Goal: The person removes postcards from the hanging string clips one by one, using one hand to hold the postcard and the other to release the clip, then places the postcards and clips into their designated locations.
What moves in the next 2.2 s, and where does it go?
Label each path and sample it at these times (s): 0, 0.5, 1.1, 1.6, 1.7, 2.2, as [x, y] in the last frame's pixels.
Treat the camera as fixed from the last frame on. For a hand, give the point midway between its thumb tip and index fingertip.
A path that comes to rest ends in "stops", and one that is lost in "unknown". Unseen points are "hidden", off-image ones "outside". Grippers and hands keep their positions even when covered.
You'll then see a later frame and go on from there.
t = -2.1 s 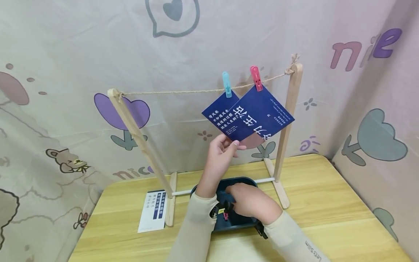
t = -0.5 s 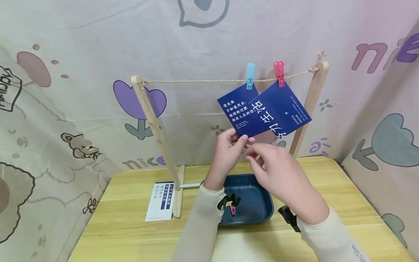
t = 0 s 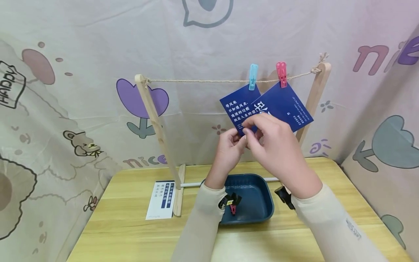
right hand: [242, 129] [239, 99] [237, 76] [246, 60] stops

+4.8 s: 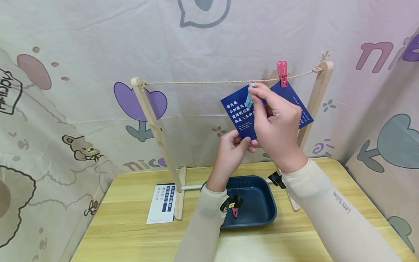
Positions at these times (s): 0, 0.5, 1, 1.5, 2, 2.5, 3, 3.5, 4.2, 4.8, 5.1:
blue postcard with lines of small white text: [243, 111] [243, 110] [244, 109] [243, 109] [243, 109] [241, 108] [241, 108] [242, 117] [230, 131] [223, 152] [221, 166]
light blue clothespin: [249, 99] [254, 112] [260, 125] [262, 137] [262, 140] [260, 145] [259, 147] [253, 155] [248, 168] [248, 185] [248, 195]
left hand: [250, 133] [248, 133] [249, 133] [248, 133] [248, 133] [247, 132] [246, 133] [241, 137] [226, 150] [216, 172] [212, 183]
right hand: [247, 90] [253, 106] [261, 119] [264, 131] [263, 137] [261, 140] [258, 142] [251, 147] [243, 161] [242, 179] [242, 189]

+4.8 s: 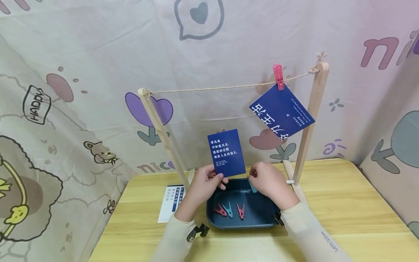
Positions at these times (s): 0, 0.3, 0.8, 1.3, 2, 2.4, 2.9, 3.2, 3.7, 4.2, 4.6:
blue postcard with lines of small white text: [227, 154] [225, 167] [215, 179] [198, 190] [174, 199] [155, 205] [152, 208] [155, 207] [158, 209] [159, 212] [162, 213]
light blue clothespin: [253, 186] [253, 196] [257, 203] [266, 204] [258, 208] [254, 209] [253, 210] [251, 210] stops
left hand: [220, 173] [217, 184] [203, 198] [182, 210] [157, 218] [143, 223] [142, 223] [147, 222] [151, 220] [152, 218] [157, 208]
right hand: [247, 180] [247, 190] [251, 197] [258, 198] [253, 202] [249, 203] [247, 203] [245, 203] [243, 203] stops

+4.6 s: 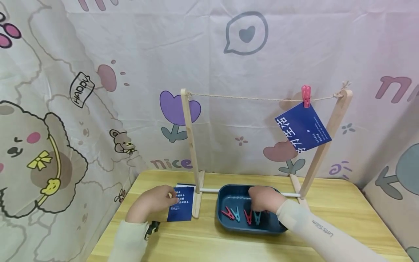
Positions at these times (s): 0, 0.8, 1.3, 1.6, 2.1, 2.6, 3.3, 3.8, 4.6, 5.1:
left hand: [172, 202] [198, 192] [220, 185] [238, 178] [263, 151] [281, 136] [291, 133] [288, 130] [287, 133] [285, 134]
right hand: [251, 207] [260, 194] [266, 181] [269, 172] [278, 157] [292, 146] [309, 114] [311, 79] [301, 83] [304, 77]

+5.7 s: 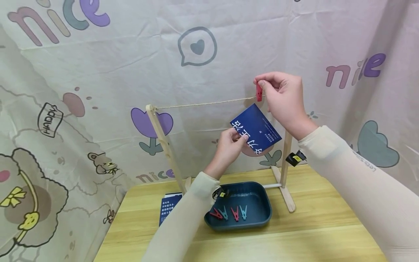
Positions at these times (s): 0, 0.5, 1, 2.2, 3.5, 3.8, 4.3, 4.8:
blue postcard with large white characters: [256, 130] [250, 134] [241, 143] [221, 171] [185, 208] [178, 211] [173, 213] [169, 216]
pink clothespin: [259, 91] [258, 104] [253, 126] [254, 164] [247, 191] [247, 196] [248, 201] hidden
left hand: [245, 134] [239, 138] [229, 147] [206, 170] [176, 200] [167, 204] [161, 207] [156, 212]
right hand: [255, 78] [254, 92] [248, 117] [249, 156] [243, 190] [243, 195] [243, 200] [242, 207]

